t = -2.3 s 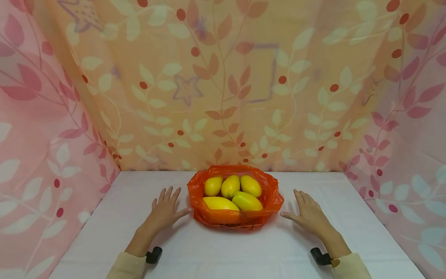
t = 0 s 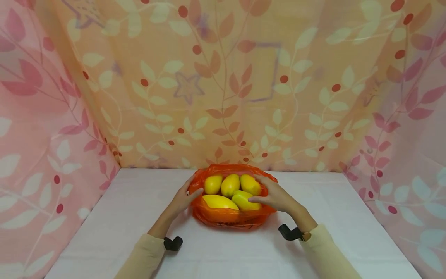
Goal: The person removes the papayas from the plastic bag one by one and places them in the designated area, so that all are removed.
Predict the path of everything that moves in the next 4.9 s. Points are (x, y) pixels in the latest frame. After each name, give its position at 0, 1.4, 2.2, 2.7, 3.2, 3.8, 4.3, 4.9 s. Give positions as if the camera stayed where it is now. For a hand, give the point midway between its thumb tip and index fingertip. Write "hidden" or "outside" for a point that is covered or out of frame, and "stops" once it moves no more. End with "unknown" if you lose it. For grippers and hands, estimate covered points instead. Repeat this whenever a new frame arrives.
greenish-yellow papaya: (246, 201) (244, 202) (249, 193) (255, 186) (263, 178) (273, 170) (281, 166) (286, 169)
right hand: (251, 188) (242, 205) (248, 193) (254, 184) (259, 177) (271, 169) (280, 164) (285, 166)

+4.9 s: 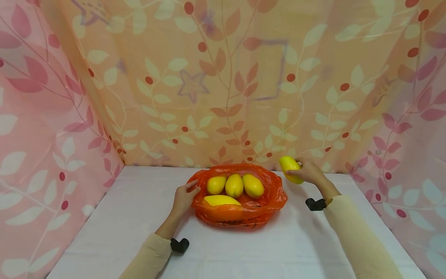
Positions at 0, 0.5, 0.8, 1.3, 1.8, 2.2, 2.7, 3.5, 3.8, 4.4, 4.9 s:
right hand: (290, 167) (290, 170) (288, 172) (286, 170) (286, 170) (284, 172) (288, 172) (288, 173) (288, 171) (284, 159) (268, 155)

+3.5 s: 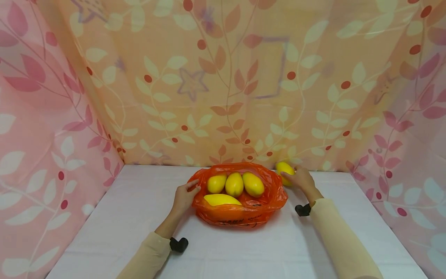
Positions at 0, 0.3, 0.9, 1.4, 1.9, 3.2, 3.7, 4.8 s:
right hand: (288, 172) (289, 170) (285, 158) (268, 154) (251, 158) (220, 186) (219, 198) (217, 208)

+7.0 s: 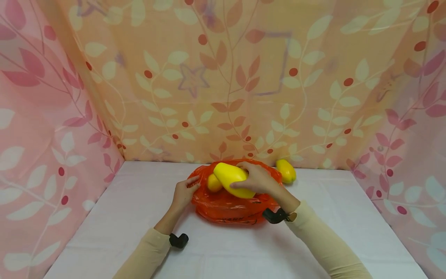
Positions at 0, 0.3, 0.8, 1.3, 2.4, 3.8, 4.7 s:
large yellow papaya: (234, 181) (244, 172) (256, 162) (268, 157) (293, 157) (307, 168) (308, 175)
right hand: (232, 176) (241, 167) (255, 158) (268, 151) (293, 153) (308, 164) (311, 171)

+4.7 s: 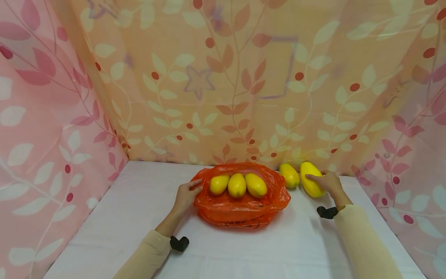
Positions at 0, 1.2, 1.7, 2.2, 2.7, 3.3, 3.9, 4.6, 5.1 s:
right hand: (315, 175) (316, 176) (319, 167) (301, 160) (279, 154) (252, 159) (233, 166) (219, 176) (213, 180)

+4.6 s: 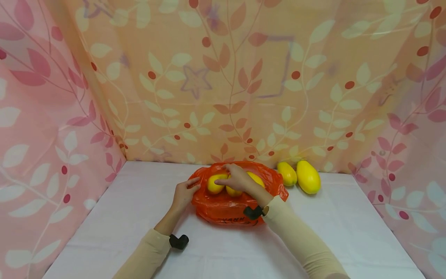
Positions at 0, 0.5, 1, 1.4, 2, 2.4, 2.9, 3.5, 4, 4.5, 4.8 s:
small yellow papaya: (217, 184) (217, 184) (216, 184) (215, 185) (214, 188) (213, 188) (212, 186) (216, 184) (220, 180) (224, 179) (228, 179)
right hand: (217, 175) (211, 179) (208, 182) (209, 184) (209, 187) (210, 189) (209, 186) (213, 181) (217, 178) (221, 175) (223, 174)

